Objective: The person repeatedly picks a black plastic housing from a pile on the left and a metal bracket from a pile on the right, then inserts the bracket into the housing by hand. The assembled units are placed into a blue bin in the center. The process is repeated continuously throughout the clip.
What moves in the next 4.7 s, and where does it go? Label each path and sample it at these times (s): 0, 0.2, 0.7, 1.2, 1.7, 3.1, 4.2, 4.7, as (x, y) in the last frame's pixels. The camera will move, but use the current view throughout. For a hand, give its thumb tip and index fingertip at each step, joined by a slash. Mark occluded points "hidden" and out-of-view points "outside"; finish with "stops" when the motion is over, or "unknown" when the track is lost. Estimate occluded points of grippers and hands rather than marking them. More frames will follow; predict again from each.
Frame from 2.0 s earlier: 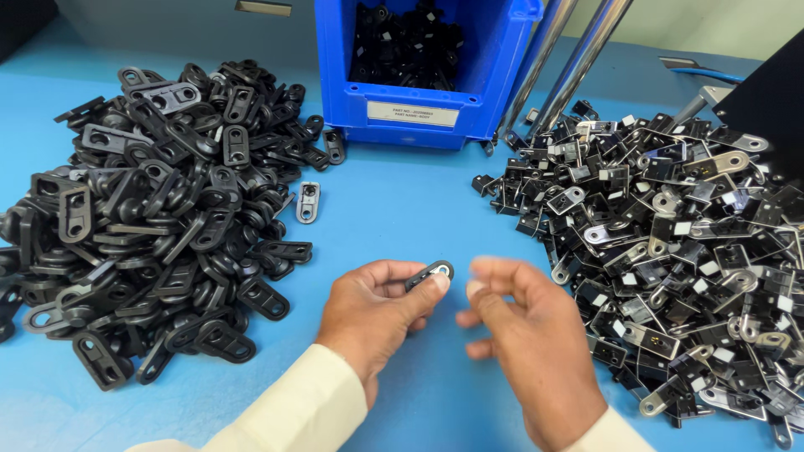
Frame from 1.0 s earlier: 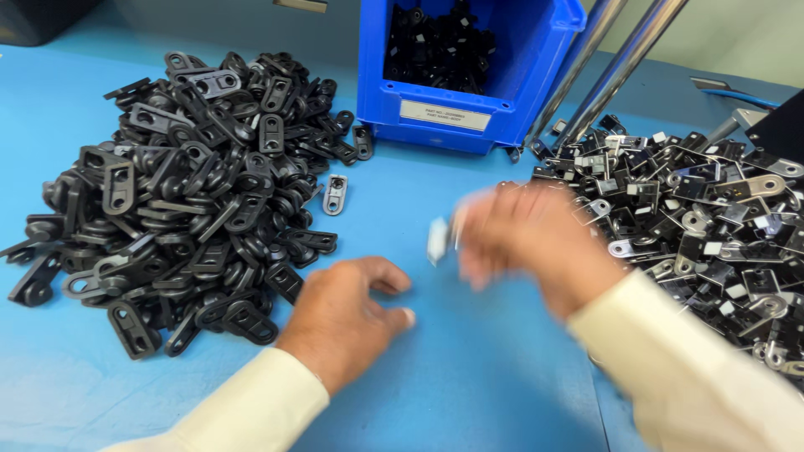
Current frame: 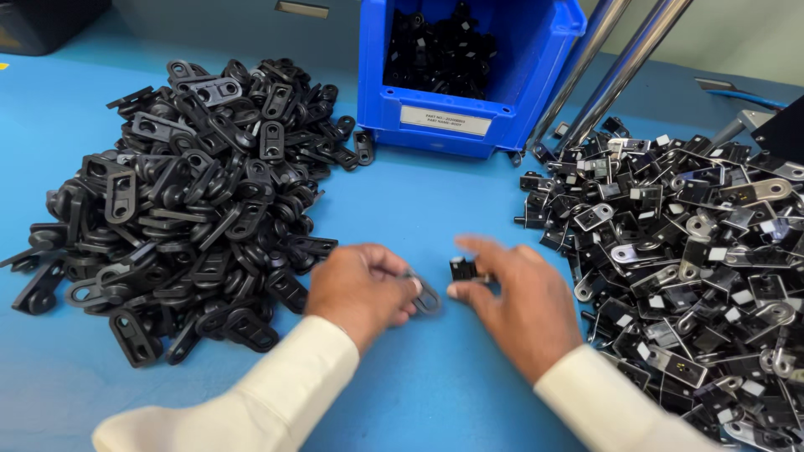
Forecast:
black plastic housing: (422, 295) (435, 308) (451, 316) (448, 313) hidden (455, 299) (454, 303) (442, 285)
metal bracket with black switch block: (466, 269) (478, 297) (464, 302) (457, 309) (462, 308) (459, 303) (454, 295) (438, 276)
left hand: (413, 284)/(407, 277) (425, 300)/(418, 296) (437, 304)/(431, 312) (427, 307)/(429, 313) (440, 312)/(438, 305) (447, 305)/(431, 283) (459, 312)/(453, 276) (447, 295)/(436, 265)
right hand: (453, 293)/(468, 247) (469, 315)/(476, 274) (465, 313)/(470, 287) (455, 327)/(459, 295) (457, 318)/(465, 284) (469, 296)/(467, 294) (474, 293)/(466, 304) (464, 302)/(459, 304)

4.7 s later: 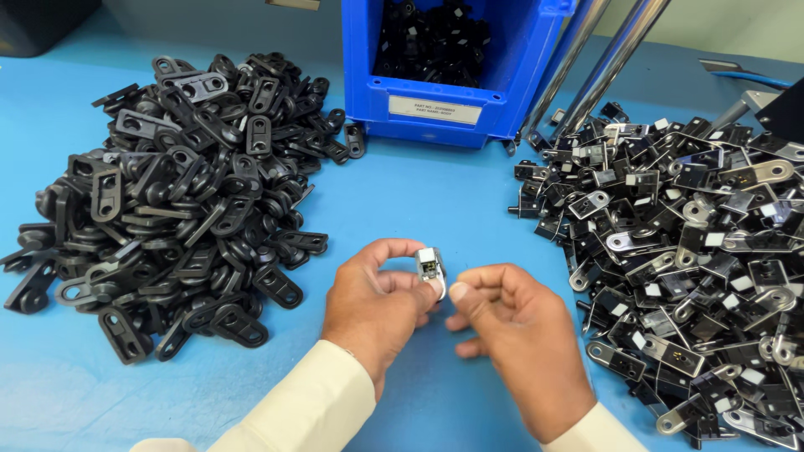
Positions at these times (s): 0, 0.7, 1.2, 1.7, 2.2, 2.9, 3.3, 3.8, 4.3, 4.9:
black plastic housing: (432, 276) (428, 283) (439, 274) (435, 282) (457, 281) (444, 269) (450, 275) hidden hidden hidden
metal bracket with black switch block: (430, 267) (427, 276) (435, 267) (433, 282) (459, 278) (447, 267) (449, 275) hidden hidden hidden
black plastic housing: (303, 240) (303, 240) (303, 240) (303, 240) (303, 240) (303, 240) (303, 240) (323, 236) (343, 232) (388, 246)
metal bracket with black switch block: (526, 206) (526, 206) (526, 206) (526, 206) (526, 206) (526, 206) (526, 206) (523, 203) (520, 201) (506, 212)
left hand: (439, 286)/(428, 256) (438, 292)/(423, 265) (444, 281)/(424, 260) (451, 283)/(419, 274) (443, 270)/(455, 282) (434, 249)/(443, 270) (435, 267)/(444, 274) (312, 251)/(329, 227) (329, 228)/(337, 221) (376, 248)/(380, 235)
right hand: (456, 293)/(452, 295) (454, 298)/(456, 293) (460, 296)/(454, 303) (467, 288)/(458, 297) (480, 280)/(466, 296) (485, 268)/(467, 264) (471, 270)/(465, 259) (493, 168)/(488, 160) (516, 213)/(516, 187) (502, 221)/(491, 203)

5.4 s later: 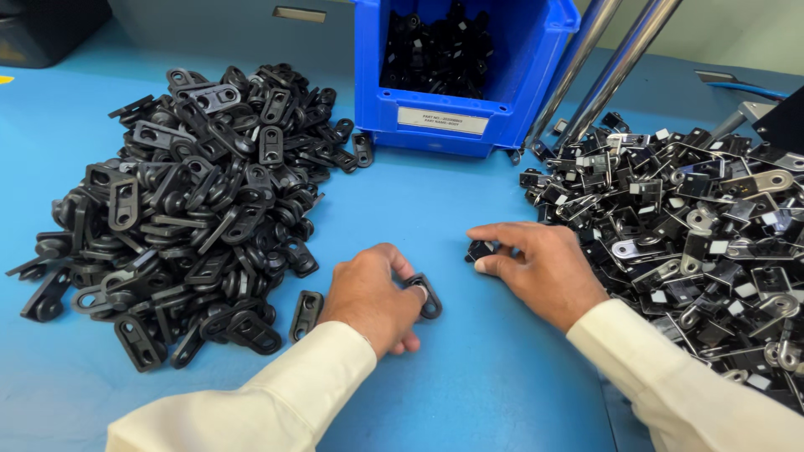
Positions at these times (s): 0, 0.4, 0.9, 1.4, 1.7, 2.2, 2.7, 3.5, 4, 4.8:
black plastic housing: (423, 296) (429, 302) (447, 306) (442, 304) (445, 306) (450, 309) (448, 306) (453, 306) (445, 289) (447, 285)
metal bracket with black switch block: (481, 251) (458, 278) (454, 289) (447, 298) (454, 290) (458, 290) (454, 289) (456, 291) (456, 287) (451, 286)
left hand: (416, 293)/(409, 286) (415, 287)/(408, 287) (426, 296)/(424, 301) (424, 291)/(420, 289) (430, 303)/(428, 290) (444, 288)/(437, 283) (444, 299)/(426, 275) (437, 299)/(420, 272) (429, 293)/(407, 264) (449, 302)/(420, 286)
right hand: (479, 267)/(474, 231) (456, 296)/(464, 271) (452, 304)/(463, 273) (452, 314)/(447, 286) (446, 300)/(454, 286) (450, 306)/(455, 273) (450, 306)/(450, 277) (459, 300)/(452, 275) (456, 299)/(456, 274) (462, 278)/(462, 275)

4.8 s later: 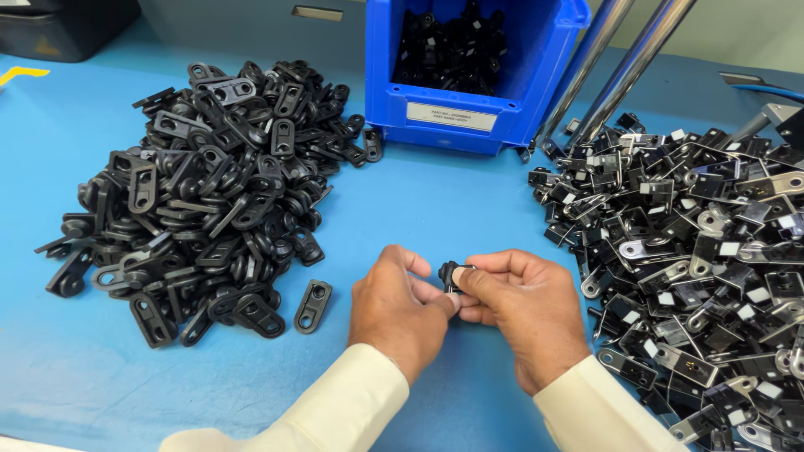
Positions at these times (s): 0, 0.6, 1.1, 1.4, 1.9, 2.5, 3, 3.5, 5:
black plastic housing: (448, 279) (438, 277) (450, 294) (441, 298) (438, 278) (443, 286) (448, 275) (437, 272) (465, 282)
metal bracket with black switch block: (454, 281) (447, 274) (449, 286) (441, 290) (435, 270) (442, 279) (445, 269) (434, 268) (465, 280)
left hand: (450, 297)/(423, 279) (440, 306)/(434, 258) (451, 301)/(451, 265) (439, 309)/(444, 269) (441, 294)/(439, 259) (445, 292)/(442, 262) (451, 291)/(440, 257) (451, 278)/(420, 261) (453, 265)/(459, 280)
right hand: (465, 273)/(465, 271) (445, 284)/(453, 265) (467, 282)/(464, 302) (458, 286)/(457, 301) (459, 288)/(453, 305) (466, 293)/(452, 301) (468, 297)/(462, 306) (464, 286)/(453, 289) (478, 276)/(469, 302)

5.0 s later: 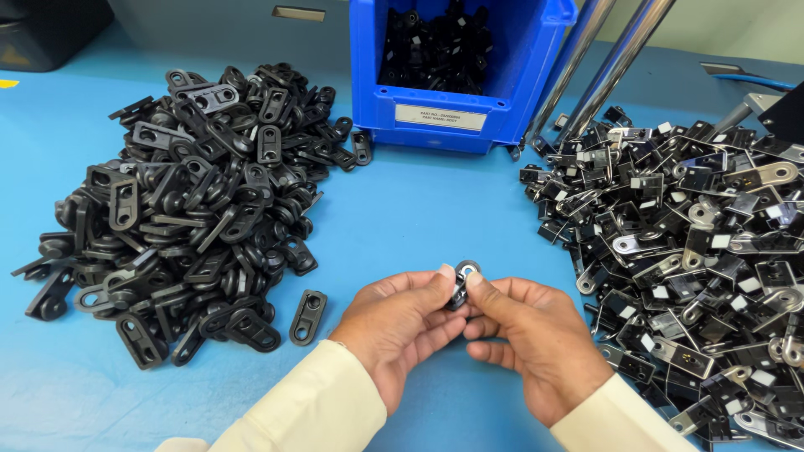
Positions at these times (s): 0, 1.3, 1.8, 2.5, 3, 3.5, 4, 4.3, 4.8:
black plastic housing: (462, 284) (456, 272) (442, 38) hidden hidden hidden hidden hidden hidden
metal bracket with black switch block: (462, 281) (466, 265) (443, 32) hidden hidden hidden hidden hidden hidden
black plastic housing: (308, 318) (308, 318) (346, 308) (399, 294) (415, 307) (428, 319) (444, 322) (455, 325) (449, 339)
metal bracket with black switch block: hidden hidden hidden (531, 194) (492, 292) (496, 279) (468, 284) (463, 303) (454, 324)
metal bracket with black switch block: hidden hidden hidden (525, 223) (500, 230) stops
left hand: (450, 268)/(456, 282) (460, 287)/(454, 268) (319, 300)/(319, 264) (405, 283)/(395, 273) (409, 298)/(407, 289) (419, 303)/(411, 302) (427, 304)/(422, 311) (432, 308)/(431, 319) (427, 308)/(426, 312)
right hand: (475, 277)/(467, 303) (494, 275)/(479, 271) (507, 157)/(507, 143) (530, 201)/(527, 194) (523, 290)/(526, 277) (495, 292)/(498, 254) (471, 300)/(477, 276) (460, 312)/(467, 290) (457, 339)/(454, 300)

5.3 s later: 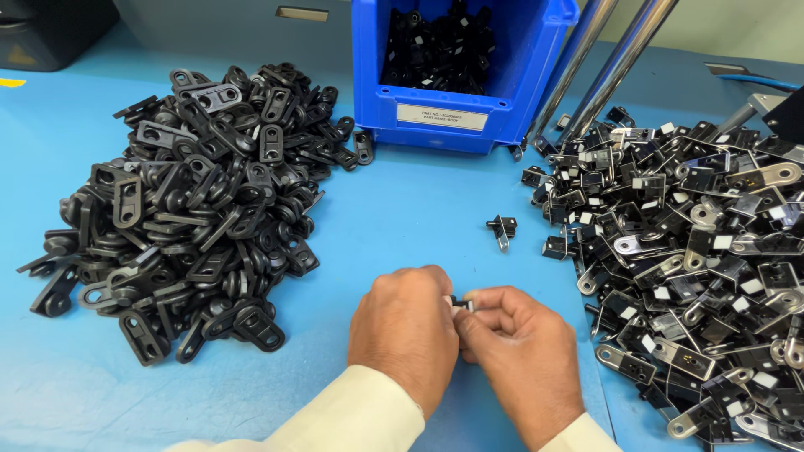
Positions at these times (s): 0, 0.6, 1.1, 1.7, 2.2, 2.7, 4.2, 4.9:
black plastic housing: (448, 323) (446, 306) (446, 304) (449, 313) (438, 304) (440, 284) (435, 284) (426, 273)
metal bracket with black switch block: (460, 305) (452, 309) (448, 299) (444, 303) (440, 296) (437, 277) (446, 286) (437, 272)
left hand: (437, 312)/(436, 310) (454, 319)/(431, 289) (440, 322)/(427, 288) (454, 317)/(447, 289) (439, 309)/(431, 276) (444, 298)/(436, 262) (447, 278)/(436, 271) (441, 271)/(430, 269)
right hand: (456, 310)/(462, 297) (463, 298)/(458, 301) (452, 292)/(454, 297) (460, 297)/(469, 317) (455, 293)/(451, 308) (452, 304)/(446, 320) (464, 285)/(453, 294) (463, 291)/(450, 288)

